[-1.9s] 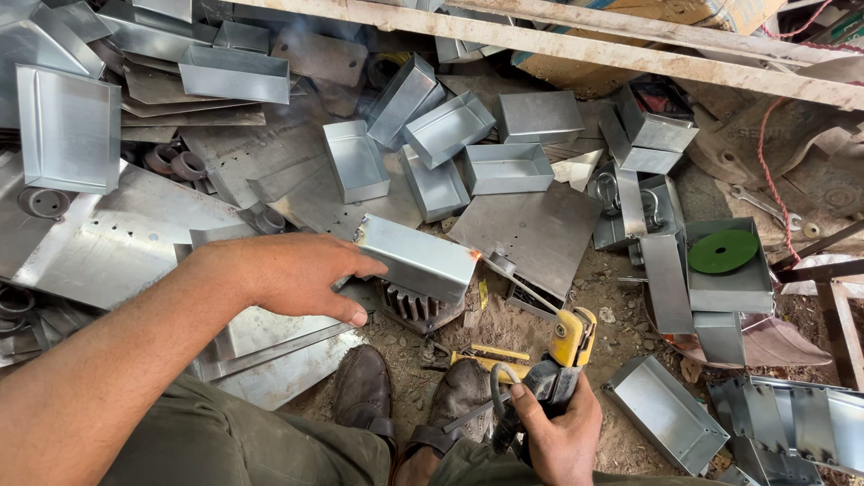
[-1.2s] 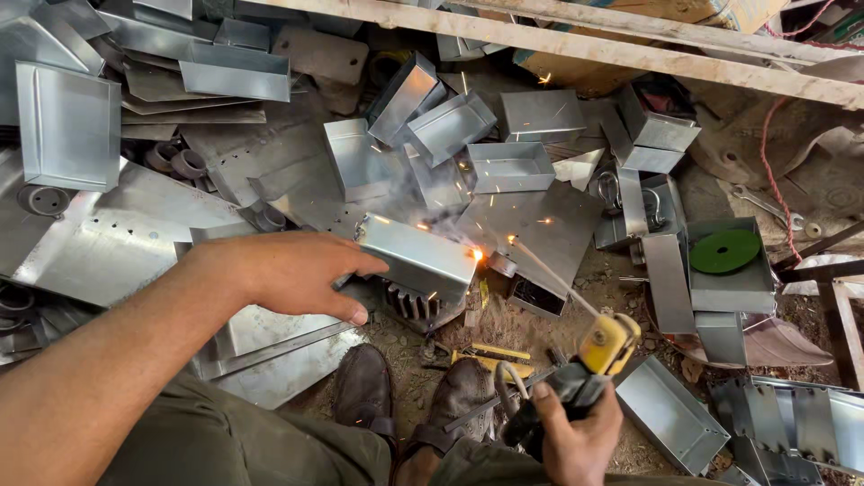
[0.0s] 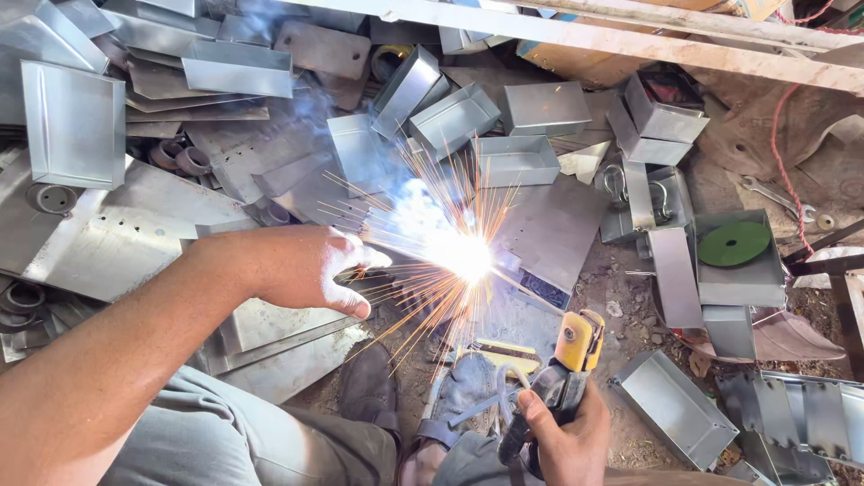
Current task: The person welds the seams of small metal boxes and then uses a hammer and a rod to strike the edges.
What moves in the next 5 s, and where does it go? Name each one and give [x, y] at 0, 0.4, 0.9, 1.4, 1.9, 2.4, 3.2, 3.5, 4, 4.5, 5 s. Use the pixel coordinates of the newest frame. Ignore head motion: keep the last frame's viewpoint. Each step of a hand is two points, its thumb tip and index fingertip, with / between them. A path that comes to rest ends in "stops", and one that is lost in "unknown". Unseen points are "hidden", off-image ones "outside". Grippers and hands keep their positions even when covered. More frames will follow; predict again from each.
yellow and black welding electrode holder: [566, 369] [587, 374] [578, 382] [571, 380] [571, 381] [571, 380] [577, 378] [566, 376] [560, 372] [586, 372] [591, 365]
left hand: [363, 316]/[388, 259] [361, 314]/[392, 259] [366, 315]/[387, 258] [365, 314]/[382, 257] [366, 315]/[387, 257] [403, 304]/[417, 246] [399, 298]/[411, 251] [394, 280]/[394, 245] [376, 253]/[373, 222] [379, 256]/[375, 224] [411, 270]/[433, 217]
right hand: [526, 393]/[542, 380] [542, 395]/[562, 381] [539, 415]/[556, 381] [533, 414]/[550, 384] [533, 413]/[551, 381] [533, 412]/[550, 392] [537, 404]/[552, 388] [525, 406]/[541, 385] [523, 400]/[539, 389] [543, 395]/[558, 382] [551, 383]/[561, 374]

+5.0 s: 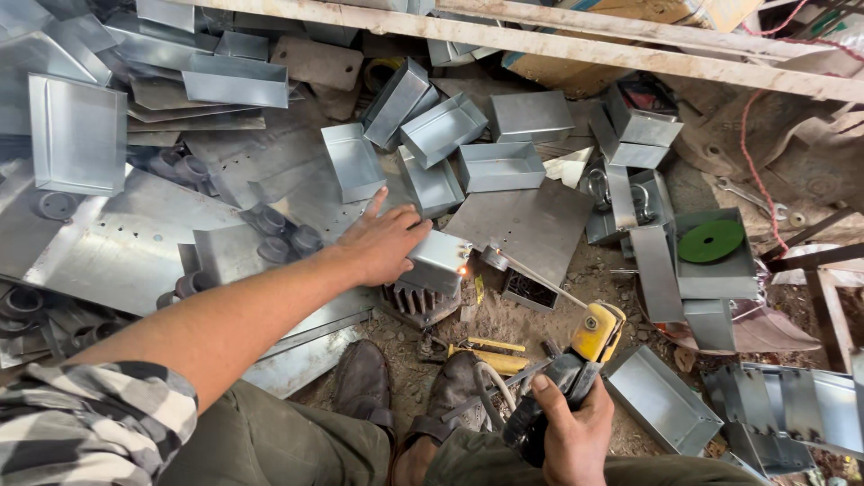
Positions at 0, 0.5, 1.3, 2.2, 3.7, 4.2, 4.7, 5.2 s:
yellow and black welding electrode holder: [581, 360] [583, 355] [579, 350] [538, 365] [538, 366] [547, 366] [552, 355] [552, 350]
left hand: [408, 272]/[429, 221] [405, 272]/[403, 260] [409, 230]/[409, 234] [400, 257]/[411, 204] [399, 259]/[417, 177] [402, 252]/[415, 176] [400, 256]/[413, 176] [382, 335]/[405, 263]
right hand: [542, 378]/[552, 370] [544, 372]/[556, 362] [539, 368]/[552, 362] [499, 394]/[518, 375] [500, 393]/[519, 378] [509, 390]/[530, 388] [516, 378]/[531, 366] [516, 374]/[531, 360]

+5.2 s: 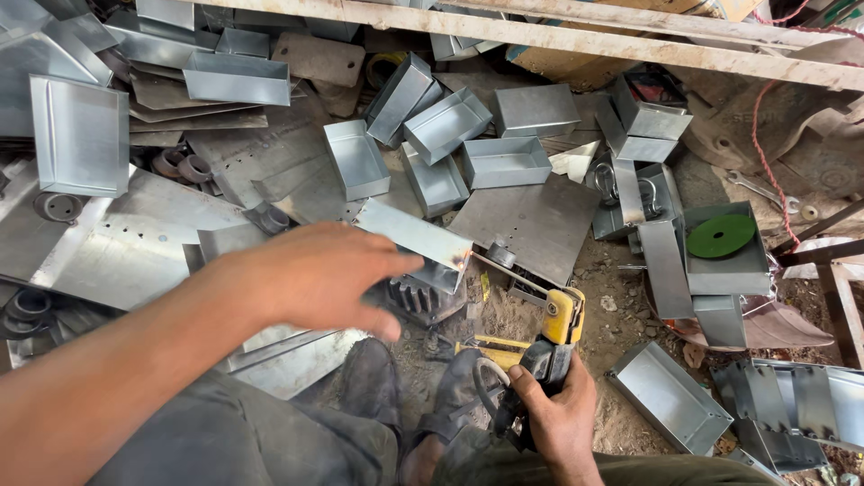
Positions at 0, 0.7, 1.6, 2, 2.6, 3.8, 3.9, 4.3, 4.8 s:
left hand: [379, 334]/[402, 261] [356, 335]/[373, 266] [353, 338]/[372, 271] [367, 331]/[392, 251] [396, 304]/[404, 245] [391, 288]/[397, 247] [388, 290]/[394, 249] [388, 291]/[407, 235] [371, 278]/[377, 235]
right hand: [517, 371]/[532, 356] [514, 373]/[529, 366] [515, 372]/[527, 361] [529, 368]/[535, 360] [540, 356]/[538, 358] [506, 373]/[522, 360] [506, 375]/[523, 361] [507, 374]/[522, 370] [527, 365]/[540, 358]

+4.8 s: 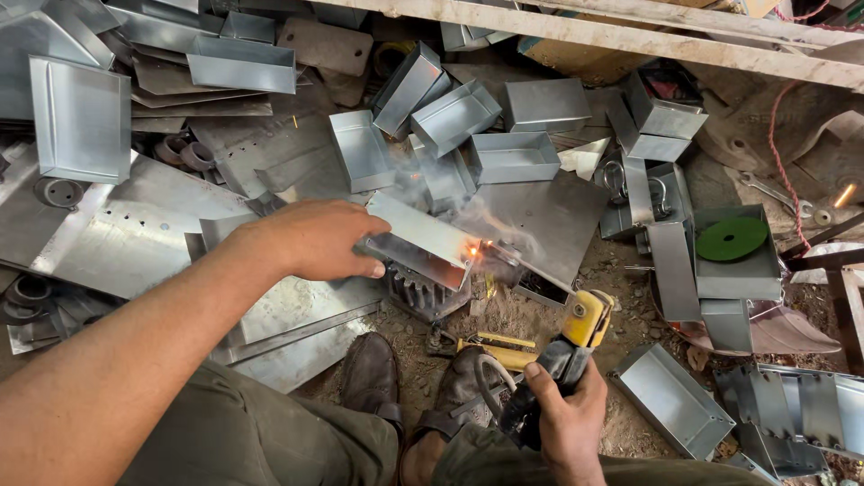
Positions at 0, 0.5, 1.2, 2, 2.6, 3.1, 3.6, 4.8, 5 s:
yellow and black welding electrode holder: [571, 348] [574, 327] [563, 330] [585, 330] [582, 325] [583, 313] [599, 310] [614, 310] [608, 305]
left hand: [379, 274]/[386, 230] [372, 279]/[382, 232] [369, 279]/[377, 232] [370, 280]/[379, 233] [371, 310]/[359, 294] [398, 267]/[425, 216] [415, 195]/[419, 194] [397, 226]/[399, 220] [403, 236]/[386, 226]
right hand: [534, 366]/[548, 359] [535, 349]/[548, 344] [525, 352]/[542, 348] [548, 345]/[559, 343] [543, 343]/[553, 343] [547, 327]/[555, 320] [557, 323]/[567, 324] [578, 317]/[584, 319] [573, 315]/[581, 315]

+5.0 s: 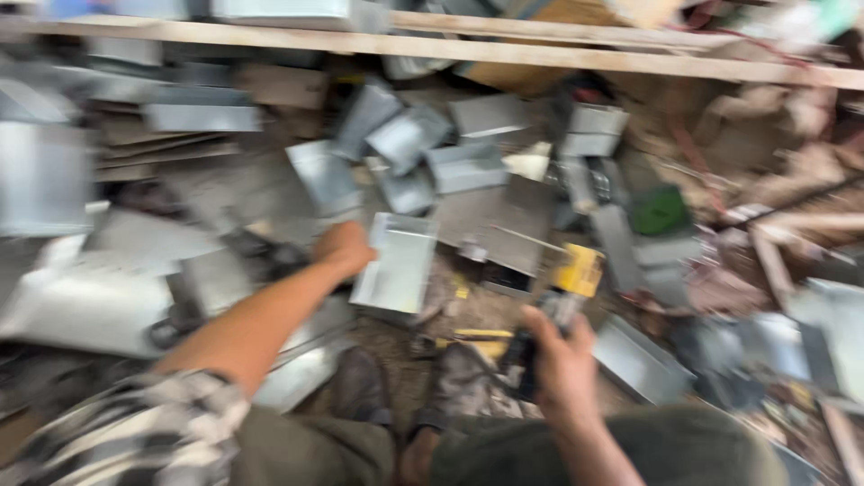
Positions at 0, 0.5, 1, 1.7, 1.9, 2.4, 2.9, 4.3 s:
galvanized metal box with welded corners: [396, 265] [429, 245] [603, 298] hidden hidden hidden hidden [648, 383]
yellow and black welding electrode holder: [562, 298] [591, 298] [722, 362] [780, 392] [724, 366] [640, 348] [626, 340] [598, 335]
open galvanized metal box: [324, 177] [324, 177] [324, 177] [324, 177] [324, 177] [335, 183] [353, 201] [378, 264]
left hand: [374, 256]/[356, 248] [401, 247]/[392, 254] [580, 311]/[567, 320] [488, 284]/[494, 271] [396, 226]/[395, 217] [343, 225]/[340, 197] [338, 234]/[344, 233] [424, 260]/[427, 239]
right hand: [533, 310]/[540, 310] [546, 312]/[561, 314] [665, 352]/[712, 344] [714, 376]/[747, 368] [666, 360]/[690, 355] [596, 357]/[625, 347] [578, 352]/[604, 343] [551, 343]/[564, 344]

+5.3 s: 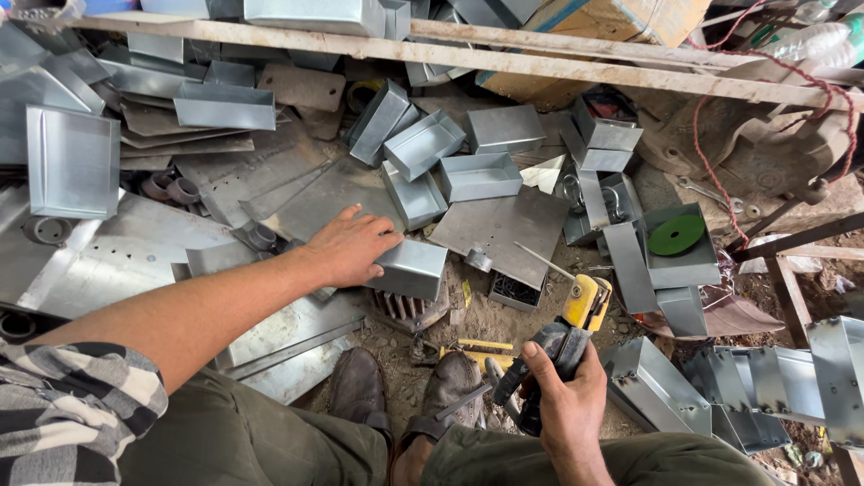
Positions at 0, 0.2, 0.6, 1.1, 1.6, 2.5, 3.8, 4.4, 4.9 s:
yellow and black welding electrode holder: [572, 331] [565, 337] [542, 335] [530, 338] [704, 331] hidden hidden hidden hidden
open galvanized metal box: [397, 266] [399, 266] [400, 264] [404, 262] [420, 263] [426, 260] [386, 263] [367, 269] [360, 274]
small metal-handled hammer: [475, 393] [475, 393] [475, 393] [475, 393] [475, 393] [475, 393] [513, 366] [522, 350] [493, 262]
left hand: [380, 277]/[400, 239] [381, 279]/[402, 238] [383, 276]/[404, 240] [381, 274]/[404, 237] [383, 276]/[408, 239] [387, 267]/[410, 230] [383, 287]/[403, 241] [373, 281]/[381, 279] [378, 239]/[370, 220]
right hand: [529, 345]/[544, 344] [520, 352]/[540, 350] [506, 354]/[522, 345] [494, 359]/[511, 354] [659, 362]/[695, 328] outside [458, 396]/[470, 388] [516, 329]/[513, 325] [475, 342]/[490, 310]

